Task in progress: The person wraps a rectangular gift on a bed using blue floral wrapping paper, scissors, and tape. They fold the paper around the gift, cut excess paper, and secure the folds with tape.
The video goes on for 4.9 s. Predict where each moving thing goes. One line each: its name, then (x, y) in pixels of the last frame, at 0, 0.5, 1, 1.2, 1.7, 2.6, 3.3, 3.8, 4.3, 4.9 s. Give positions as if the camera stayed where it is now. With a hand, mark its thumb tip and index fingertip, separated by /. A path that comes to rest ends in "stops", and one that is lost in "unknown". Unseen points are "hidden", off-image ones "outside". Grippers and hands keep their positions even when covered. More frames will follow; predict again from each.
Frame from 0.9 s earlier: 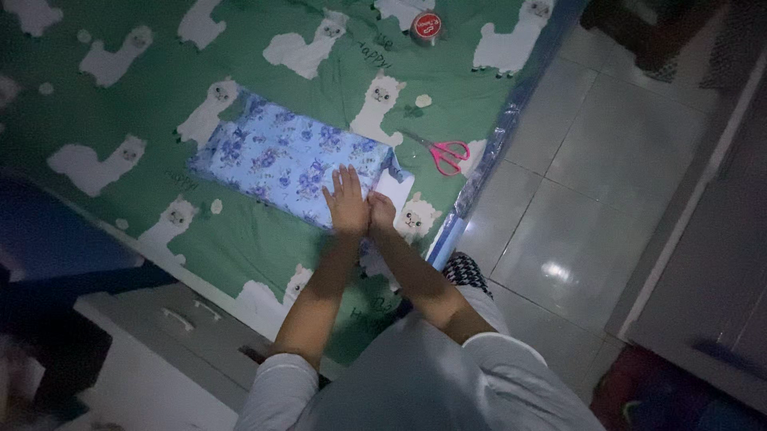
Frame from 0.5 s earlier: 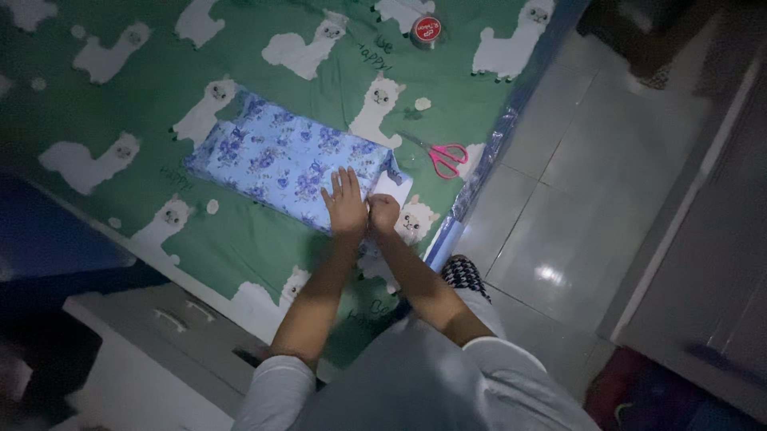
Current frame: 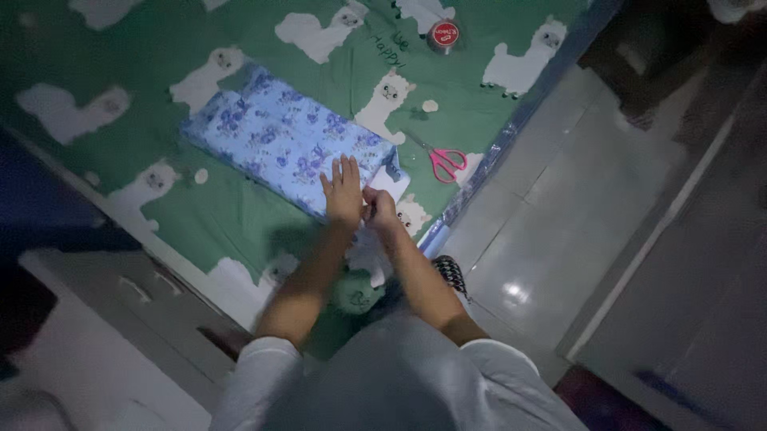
left hand: (356, 194)/(350, 159) (353, 178)/(351, 148) (353, 178)/(350, 150) (353, 180)/(349, 152) (352, 178)/(346, 155) (347, 224)/(338, 203) (349, 212)/(350, 205) (356, 207)/(354, 199) (364, 199)/(354, 180) (350, 168)/(348, 142)
right hand: (367, 188)/(363, 187) (392, 158)/(401, 160) (382, 145)/(381, 156) (385, 152)/(387, 155) (386, 152)/(359, 129) (385, 147)/(359, 134) (387, 149)/(360, 135) stops

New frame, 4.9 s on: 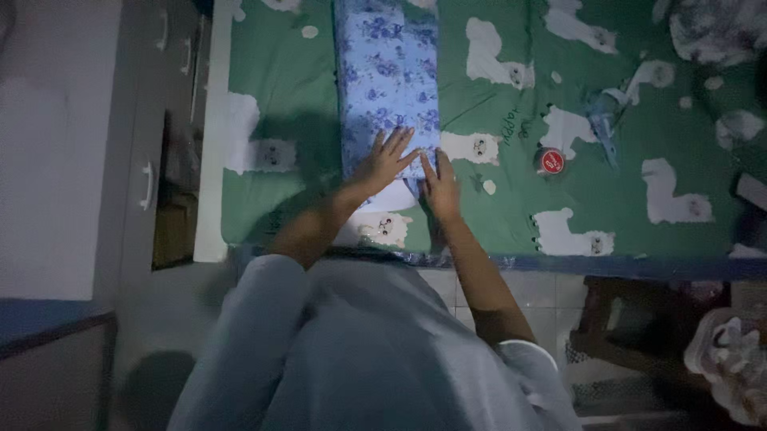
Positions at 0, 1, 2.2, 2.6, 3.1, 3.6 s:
left hand: (395, 160)/(416, 145) (398, 161)/(412, 134) (424, 84)/(412, 56) (425, 81)/(411, 60) (377, 176)/(370, 166) (389, 171)/(392, 178)
right hand: (427, 182)/(423, 154) (422, 176)/(404, 163) (422, 185)/(410, 171) (422, 180)/(411, 168) (432, 182)/(420, 169) (437, 179)/(422, 167)

